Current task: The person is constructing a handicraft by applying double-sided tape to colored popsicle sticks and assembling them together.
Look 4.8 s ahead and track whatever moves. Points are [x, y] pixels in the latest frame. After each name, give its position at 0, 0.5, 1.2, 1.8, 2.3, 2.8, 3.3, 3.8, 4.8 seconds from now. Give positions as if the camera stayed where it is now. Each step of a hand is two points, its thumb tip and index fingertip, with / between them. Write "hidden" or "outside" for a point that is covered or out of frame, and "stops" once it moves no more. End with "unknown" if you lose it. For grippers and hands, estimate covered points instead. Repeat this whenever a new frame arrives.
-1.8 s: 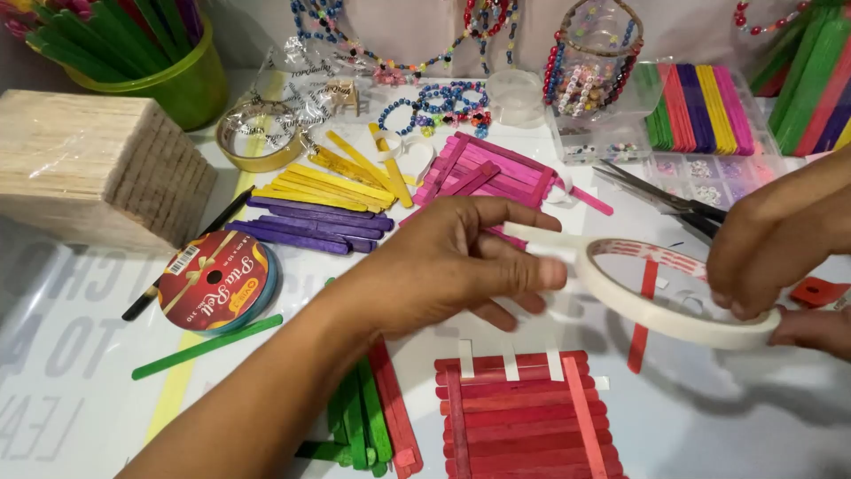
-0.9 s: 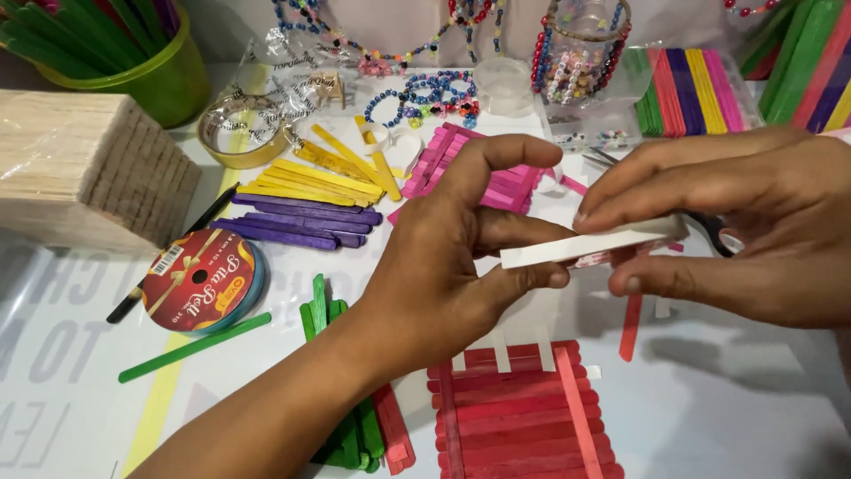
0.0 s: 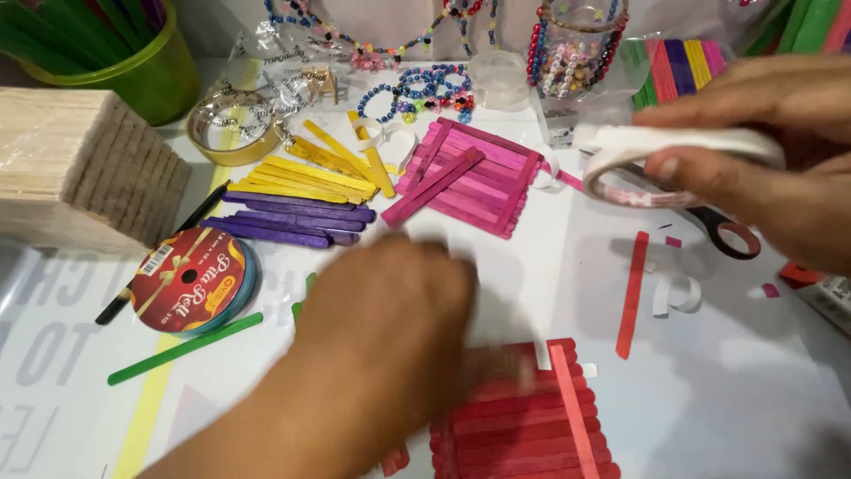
white double-sided tape roll: [681, 166] [690, 158] [697, 168] [679, 156] [614, 187] [652, 147] [639, 155] [644, 220] [694, 226]
red popsicle stick panel: [521, 412] [520, 413] [555, 419] [533, 368] [538, 308] [550, 201] [547, 257] [560, 301] [495, 350]
left hand: [537, 380]/[443, 307] [424, 370]/[425, 379] [525, 426]/[512, 423] [432, 380]/[465, 356] [441, 310]/[442, 264] [484, 205]/[457, 144] [481, 256]/[475, 217] [529, 245]/[511, 241] [547, 300]/[543, 296]
right hand: [652, 157]/[644, 111] [650, 147]/[648, 105] [652, 151]/[646, 114] [661, 129]/[663, 84] [604, 172]/[594, 122] [675, 112]/[646, 54] [676, 131]/[628, 131] [595, 262]/[587, 252] [694, 245]/[646, 207]

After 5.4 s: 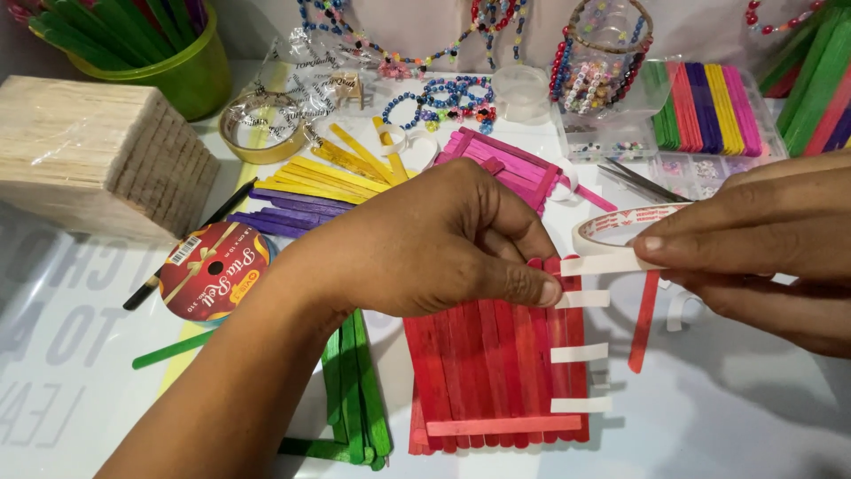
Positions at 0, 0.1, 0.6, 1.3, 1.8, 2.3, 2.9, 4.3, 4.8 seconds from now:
white double-sided tape roll: [641, 233] [639, 233] [634, 232] [644, 269] [657, 273] [651, 287] [621, 274] [582, 277] [582, 277]
red popsicle stick panel: [495, 354] [497, 353] [495, 351] [479, 365] [482, 364] [468, 365] [466, 375] [459, 396] [460, 426]
black and red scissors: [675, 198] [675, 198] [675, 198] [675, 198] [675, 198] [675, 198] [675, 198] [693, 216] [687, 215]
left hand: [561, 305]/[556, 301] [560, 301]/[557, 298] [567, 293]/[552, 304] [538, 298]/[523, 323] [552, 299]/[548, 315] [549, 306]/[533, 325] [525, 292]/[524, 310] [513, 309]/[523, 320] [503, 335]/[521, 312]
right hand: [678, 274]/[637, 237] [676, 273]/[632, 236] [669, 291]/[620, 244] [600, 282]/[577, 265] [592, 283]/[599, 290] [577, 297]/[599, 312] [575, 285]/[566, 272] [721, 235]/[723, 239] [734, 265]/[719, 201]

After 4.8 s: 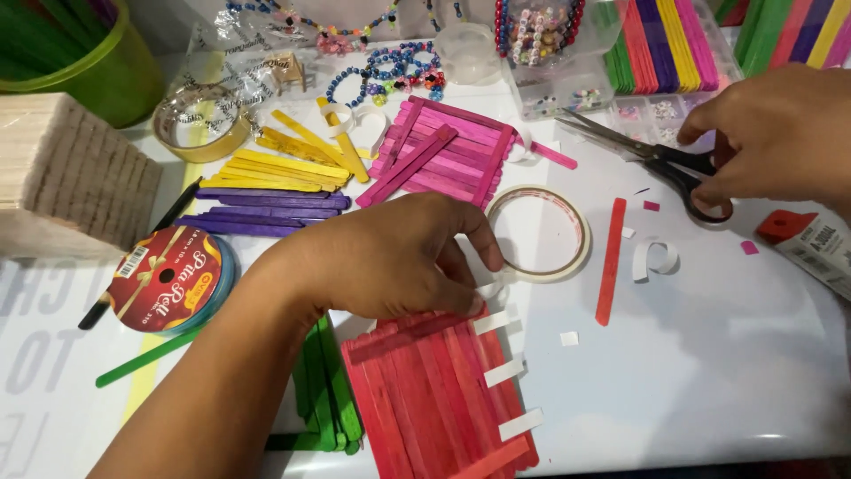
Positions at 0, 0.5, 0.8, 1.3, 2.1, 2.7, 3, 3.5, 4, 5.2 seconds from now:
white double-sided tape roll: [537, 233] [537, 233] [537, 233] [537, 233] [551, 242] [552, 236] [554, 230] [546, 228] [550, 226] [561, 251]
red popsicle stick panel: [439, 399] [441, 411] [441, 406] [438, 409] [453, 423] [460, 423] [459, 418] [464, 417] [497, 414] [479, 421]
black and red scissors: [658, 158] [660, 160] [668, 158] [674, 201] [690, 311] [718, 314] [726, 312] [726, 312] [726, 312] [702, 307]
left hand: [473, 304]/[492, 278] [465, 334]/[526, 300] [467, 328]/[515, 309] [458, 329]/[530, 304] [474, 344]/[545, 309] [486, 339]/[546, 302] [485, 334]/[545, 300] [496, 326]/[538, 294] [508, 320]/[542, 294] [500, 348]/[579, 302]
right hand: [708, 204]/[690, 140] [711, 214]/[708, 169] [728, 196]/[705, 162] [767, 174]/[727, 155] [697, 404]/[700, 308] [759, 393]/[739, 305] [689, 419]/[672, 357] [568, 450]/[552, 402] [581, 417]/[555, 408] [777, 365]/[770, 310]

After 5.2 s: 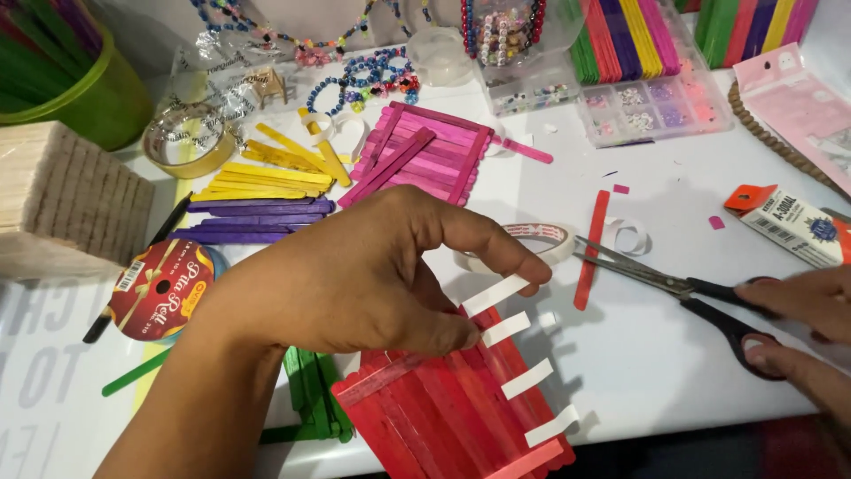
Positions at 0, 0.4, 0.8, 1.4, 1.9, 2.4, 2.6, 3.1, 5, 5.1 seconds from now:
white double-sided tape roll: [519, 243] [518, 256] [517, 258] [523, 267] [489, 240] [488, 245] [496, 250] [500, 246] stops
red popsicle stick panel: [449, 410] [444, 412] [444, 411] [467, 402] [453, 360] [455, 371] [459, 370] [472, 361] [447, 384] [446, 384]
black and red scissors: [685, 289] [695, 294] [714, 309] [644, 405] [647, 347] [632, 317] [607, 300] [594, 295] [664, 265] [662, 266]
left hand: [467, 340]/[541, 291] [474, 342]/[555, 298] [474, 346]/[555, 298] [485, 338]/[564, 285] [462, 288]/[523, 218] [465, 297]/[527, 227] [469, 297]/[529, 227] [472, 296]/[531, 217] [462, 312]/[530, 217] [461, 314]/[533, 223]
right hand: [758, 341]/[750, 287] [757, 350]/[735, 290] [800, 358]/[779, 292] [722, 438]/[642, 428] [720, 387]/[651, 372] [710, 426]/[643, 341] [669, 412]/[615, 332] [642, 395]/[599, 316] [732, 323]/[706, 249] [742, 321]/[712, 246]

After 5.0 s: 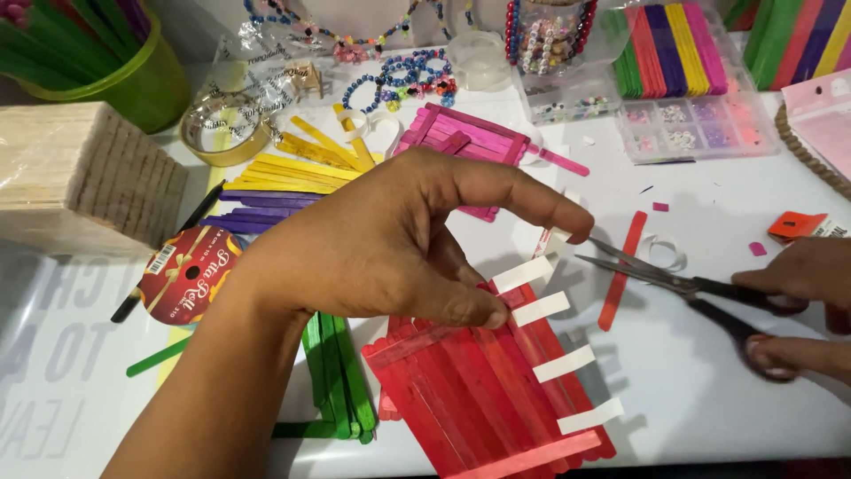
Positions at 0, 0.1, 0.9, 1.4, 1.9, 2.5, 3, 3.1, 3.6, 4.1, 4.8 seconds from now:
white double-sided tape roll: [543, 253] [547, 251] [541, 285] [560, 296] [659, 266] [634, 291] [603, 235] [618, 214] [604, 207] [602, 223] [616, 217]
red popsicle stick panel: [487, 390] [485, 390] [464, 393] [462, 397] [429, 410] [445, 300] [443, 221] [457, 145] [498, 62] [454, 26] [515, 51]
left hand: [505, 318]/[582, 227] [503, 320]/[583, 233] [487, 340]/[579, 257] [478, 341]/[570, 279] [456, 352]/[568, 230] [426, 212]/[459, 74] [333, 26]/[393, 15] [385, 93]/[382, 82] [580, 191]/[577, 149] [488, 134]/[473, 189] [522, 165]/[457, 224]
right hand: [758, 351]/[734, 274] [769, 350]/[741, 270] [592, 271]/[569, 269] [573, 281]/[550, 296] [631, 282]/[660, 290] [584, 362]/[625, 328] [566, 250]/[601, 237] [584, 204]/[623, 203] [593, 149]/[652, 181] [594, 195]/[600, 217] [560, 195]/[586, 206]

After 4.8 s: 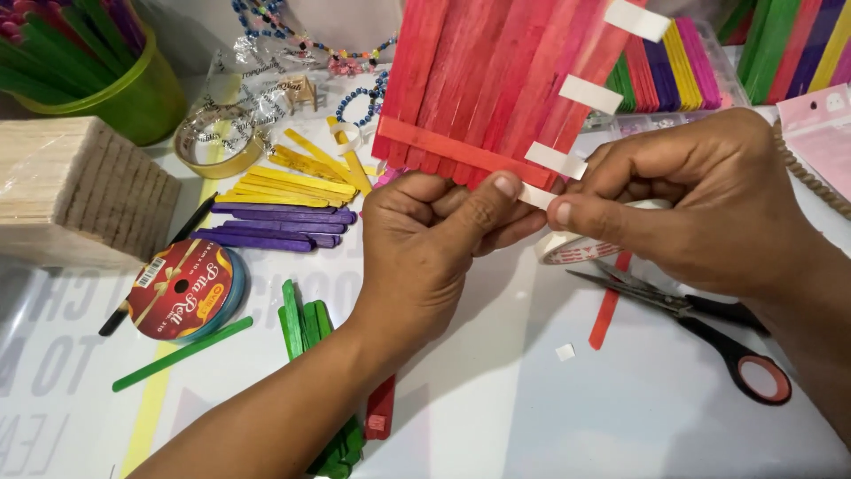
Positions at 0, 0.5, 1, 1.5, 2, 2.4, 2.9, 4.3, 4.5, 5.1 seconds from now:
white double-sided tape roll: [605, 233] [597, 236] [592, 242] [601, 226] [604, 227] [605, 226] [608, 244] [637, 228] [625, 226] [584, 219]
red popsicle stick panel: [499, 67] [497, 77] [498, 85] [480, 85] [478, 87] [483, 97] [465, 88] [438, 93] [465, 92] [465, 99]
left hand: [508, 181]/[444, 239] [521, 195]/[416, 235] [531, 200]/[500, 206] [534, 195]/[508, 223] [536, 192]/[445, 252] [549, 210]/[536, 189] [523, 191]/[505, 200] [522, 182]/[504, 170] [518, 191]/[507, 182] [525, 198]/[509, 188]
right hand: [549, 210]/[574, 221] [543, 213]/[579, 231] [539, 207]/[573, 226] [543, 204]/[570, 220] [542, 203]/[572, 215] [539, 202]/[580, 209] [558, 219]/[554, 195] [582, 182]/[563, 131] [563, 198]/[551, 164] [625, 177]/[612, 94]

